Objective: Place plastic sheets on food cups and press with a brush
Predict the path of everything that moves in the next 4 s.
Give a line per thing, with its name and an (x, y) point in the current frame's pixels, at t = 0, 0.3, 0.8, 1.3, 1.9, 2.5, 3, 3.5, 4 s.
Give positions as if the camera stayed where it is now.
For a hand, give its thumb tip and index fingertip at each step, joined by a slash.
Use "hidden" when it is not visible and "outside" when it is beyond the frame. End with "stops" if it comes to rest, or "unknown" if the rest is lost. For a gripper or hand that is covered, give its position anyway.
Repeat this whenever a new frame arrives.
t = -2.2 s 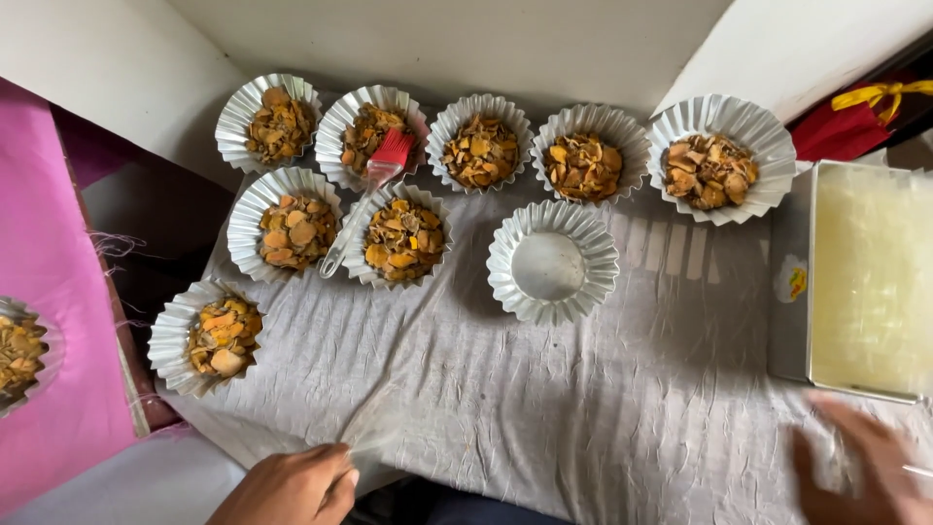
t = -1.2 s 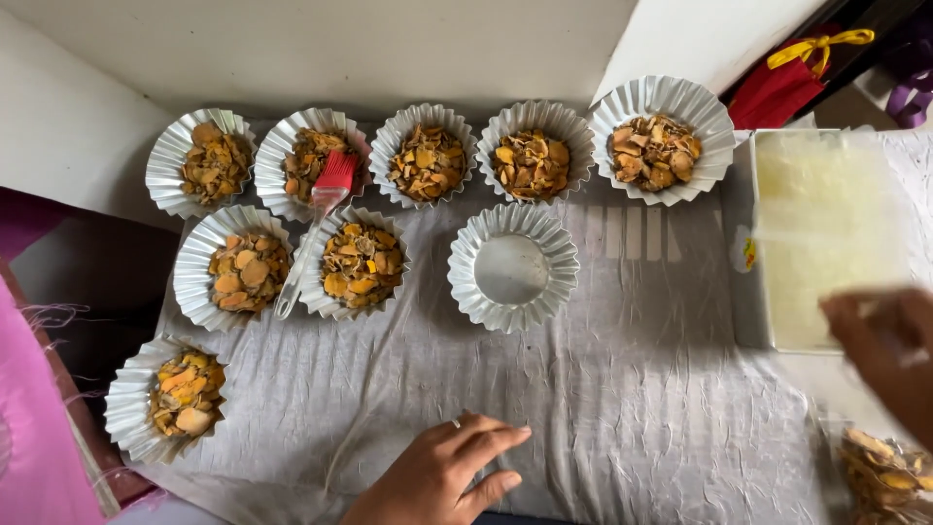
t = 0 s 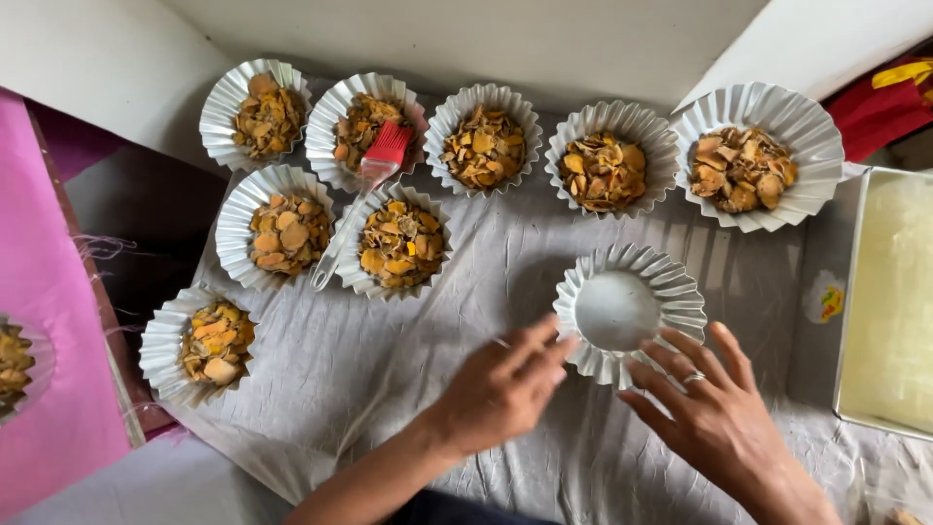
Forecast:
red silicone brush with clear handle: (360, 203) (360, 203) (360, 203) (360, 203) (360, 203) (360, 203) (360, 203) (371, 179) (555, 338)
fluted metal tin, initially empty: (628, 314) (684, 329) (729, 312) (739, 302) (739, 302) (739, 302) (743, 295) (742, 306) (742, 306)
fluted tin of dried slices: (394, 242) (391, 241) (531, 296) (587, 276) (591, 267) (591, 267) (590, 261) (585, 271) (585, 271)
fluted tin of dried slices: (611, 160) (611, 160) (611, 160) (611, 160) (610, 150) (603, 138) (597, 147) stops
large fluted tin of dried slices: (755, 156) (755, 156) (755, 156) (755, 156) (761, 142) (743, 157) (739, 166) stops
left hand: (561, 371)/(572, 340) (424, 294)/(415, 267) (528, 354)/(550, 338) (601, 352)/(594, 316) (538, 180)/(556, 186) (539, 190)/(576, 157) (554, 314)/(557, 309) (365, 215)/(370, 172) (520, 332)/(554, 335)
right hand: (627, 400)/(630, 364) (682, 413)/(689, 388) (730, 403)/(730, 371) (828, 404)/(859, 376) (722, 222)/(728, 186) (693, 234)/(702, 190) (696, 379)/(714, 340) (688, 394)/(705, 360) (660, 405)/(711, 281)

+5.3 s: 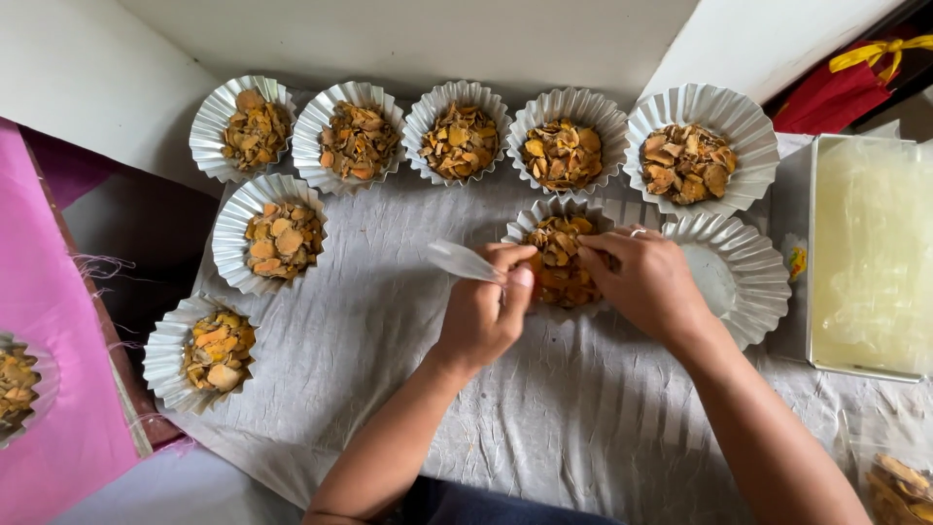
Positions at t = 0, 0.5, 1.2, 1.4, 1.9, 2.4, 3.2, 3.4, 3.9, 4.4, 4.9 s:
red silicone brush with clear handle: (496, 271) (496, 290) (455, 282) (451, 283) (463, 288) (442, 286) (444, 279) (440, 276) (452, 287) (444, 276) (435, 276)
dried turmeric slice: hidden (600, 260) (685, 297) stops
curved dried turmeric slice: hidden hidden hidden hidden hidden hidden (680, 282) (689, 284) (715, 292) stops
dried turmeric slice: hidden hidden hidden hidden hidden hidden hidden hidden (577, 236) (686, 277) (681, 267)
left hand: (526, 269)/(535, 251) (550, 272)/(557, 240) (502, 257)/(496, 228) (503, 260)/(501, 230) (516, 264)/(518, 240) (496, 255)/(492, 229) (499, 262)/(502, 232) (492, 254)/(492, 226) (510, 270)/(502, 238) (499, 250)/(491, 222) (490, 248)/(480, 218)
right hand: (581, 253)/(582, 247) (609, 268)/(597, 268) (563, 242)/(566, 246) (563, 249)/(566, 244) (699, 279)/(707, 276) (551, 263)/(560, 257) (684, 293)/(712, 298) (620, 269)/(626, 248) (575, 245)/(574, 245) (678, 279)/(692, 263) (529, 263)/(548, 245)

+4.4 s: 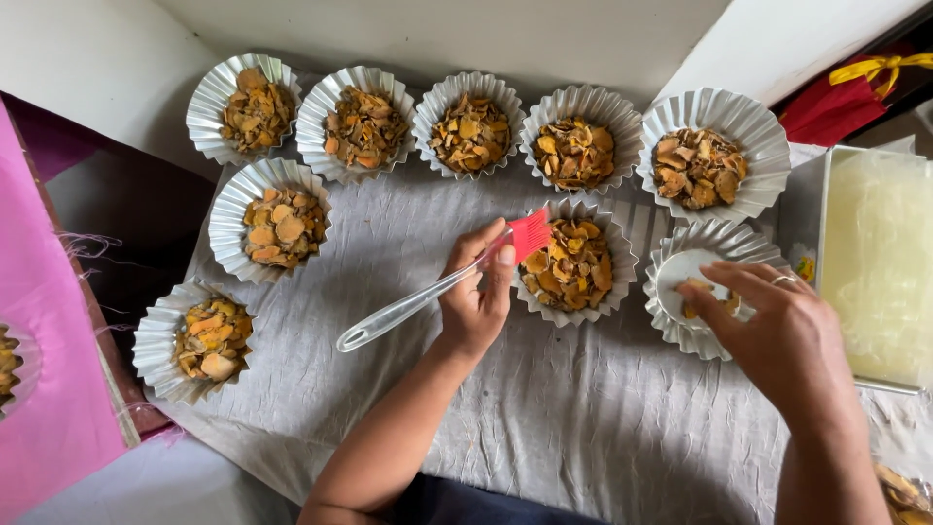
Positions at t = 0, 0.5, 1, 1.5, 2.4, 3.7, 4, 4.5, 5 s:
red silicone brush with clear handle: (452, 279) (445, 279) (480, 295) (449, 290) (444, 287) (463, 285) (450, 275) (438, 278) (464, 296)
dried turmeric slice: hidden hidden (570, 243) (692, 291) hidden hidden hidden hidden hidden
dried turmeric slice: hidden hidden hidden hidden (648, 265) (698, 285) hidden hidden hidden
round dried turmeric slice: hidden hidden hidden hidden hidden (577, 237) (634, 228) (695, 280) (695, 280)
left hand: (508, 253)/(500, 224) (499, 251)/(489, 219) (527, 267)/(526, 244) (497, 258)/(492, 230) (501, 263)/(499, 235) (520, 272)/(518, 242) (510, 261)/(513, 237) (492, 251)/(491, 225) (521, 272)/(518, 245)
right hand: (688, 290)/(702, 273) (534, 266)/(553, 248) (567, 256)/(568, 236) (654, 281)/(666, 247) (659, 265)/(651, 263) (576, 265)/(580, 220) (639, 236)/(644, 213) (578, 256)/(582, 244) (569, 251)/(568, 249)

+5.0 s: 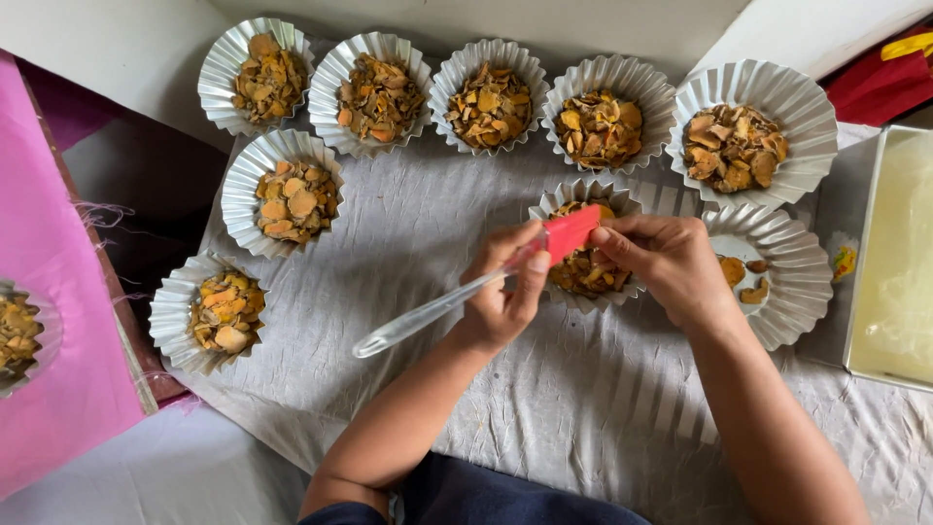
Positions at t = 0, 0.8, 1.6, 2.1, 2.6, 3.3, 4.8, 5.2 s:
red silicone brush with clear handle: (484, 280) (468, 271) (472, 276) (467, 271) (492, 273) (480, 270) (486, 260) (488, 275)
left hand: (545, 257)/(543, 228) (526, 245)/(520, 215) (525, 247)/(521, 221) (524, 240)/(519, 210) (542, 247)/(540, 220) (536, 243)/(532, 213) (545, 234)/(542, 209) (552, 253)/(549, 227)
right hand: (596, 235)/(594, 233) (590, 232)/(605, 229) (716, 294)/(737, 285) (570, 225)/(583, 229) (641, 252)/(636, 268) (666, 258)/(675, 249) (586, 262)/(591, 258) (613, 234)/(622, 223)

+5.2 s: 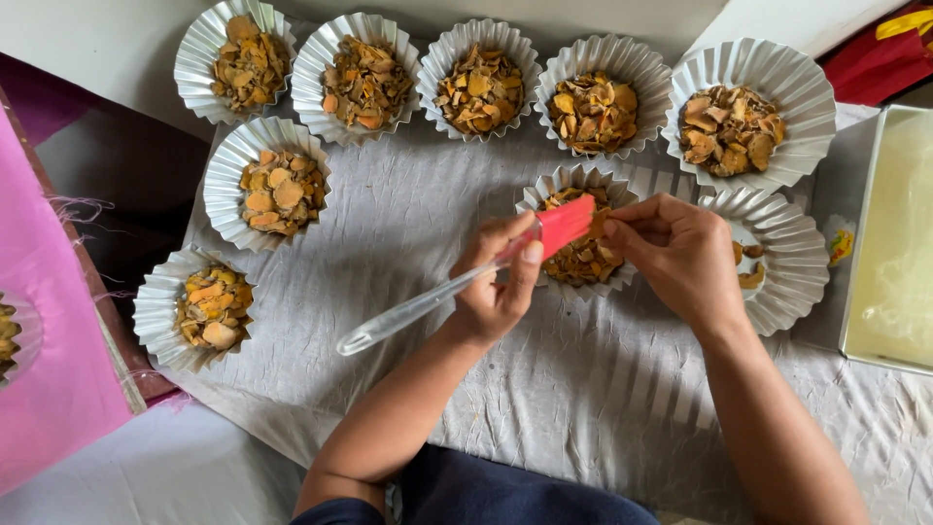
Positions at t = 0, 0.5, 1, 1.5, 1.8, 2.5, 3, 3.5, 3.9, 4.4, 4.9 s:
red silicone brush with clear handle: (472, 273) (477, 262) (475, 262) (531, 288) (485, 269) (483, 270) (478, 265) (473, 263) (470, 261) (499, 267) (477, 259)
round dried turmeric slice: hidden hidden hidden hidden hidden hidden hidden hidden hidden (632, 202) (666, 231)
left hand: (538, 249)/(534, 223) (537, 233)/(532, 203) (534, 229)/(532, 203) (572, 260)/(580, 238) (535, 235)/(531, 208) (541, 245)/(541, 216) (534, 232)/(529, 201) (532, 227)/(526, 201) (530, 224)/(524, 199) (554, 239)/(557, 214) (532, 228)/(524, 197)
right hand: (601, 228)/(610, 216) (730, 262)/(746, 232) (604, 253)/(609, 251) (625, 222)/(624, 202) (725, 266)/(733, 239) (603, 229)/(606, 231) (710, 262)/(739, 276) (565, 223)/(579, 218) (563, 233)/(578, 222) (651, 207)/(648, 203) (611, 245)/(608, 218)

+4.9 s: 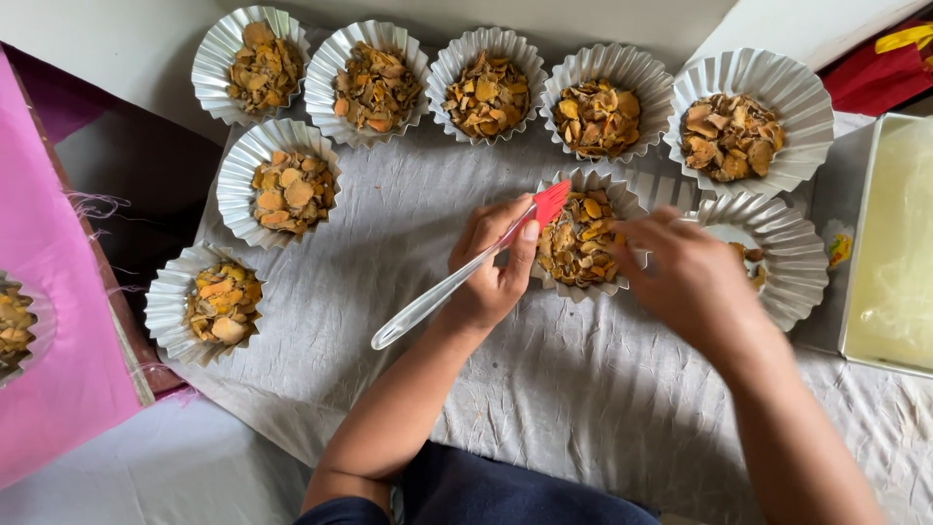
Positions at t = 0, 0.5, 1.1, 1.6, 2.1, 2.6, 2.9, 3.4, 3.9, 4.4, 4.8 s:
red silicone brush with clear handle: (478, 261) (473, 261) (490, 265) (484, 261) (521, 270) (475, 260) (471, 260) (488, 266) (488, 262) (486, 260) (496, 267)
round dried turmeric slice: (664, 236) (696, 264) hidden hidden hidden hidden hidden hidden hidden hidden hidden
left hand: (532, 231)/(525, 201) (531, 224)/(527, 200) (543, 232)/(541, 207) (538, 225)/(538, 200) (567, 242)/(571, 219) (531, 226)/(522, 199) (525, 222)/(519, 193) (549, 240)/(545, 214) (544, 230)/(539, 202) (543, 223)/(540, 199) (556, 242)/(555, 215)
right hand: (610, 250)/(607, 223) (575, 235)/(584, 234) (720, 276)/(733, 271) (582, 216)/(611, 223) (612, 226)/(608, 249) (670, 247)/(681, 228) (561, 218)/(571, 210) (593, 212)/(596, 209) (726, 255)/(742, 257) (589, 249)/(593, 248) (598, 225)/(601, 213)

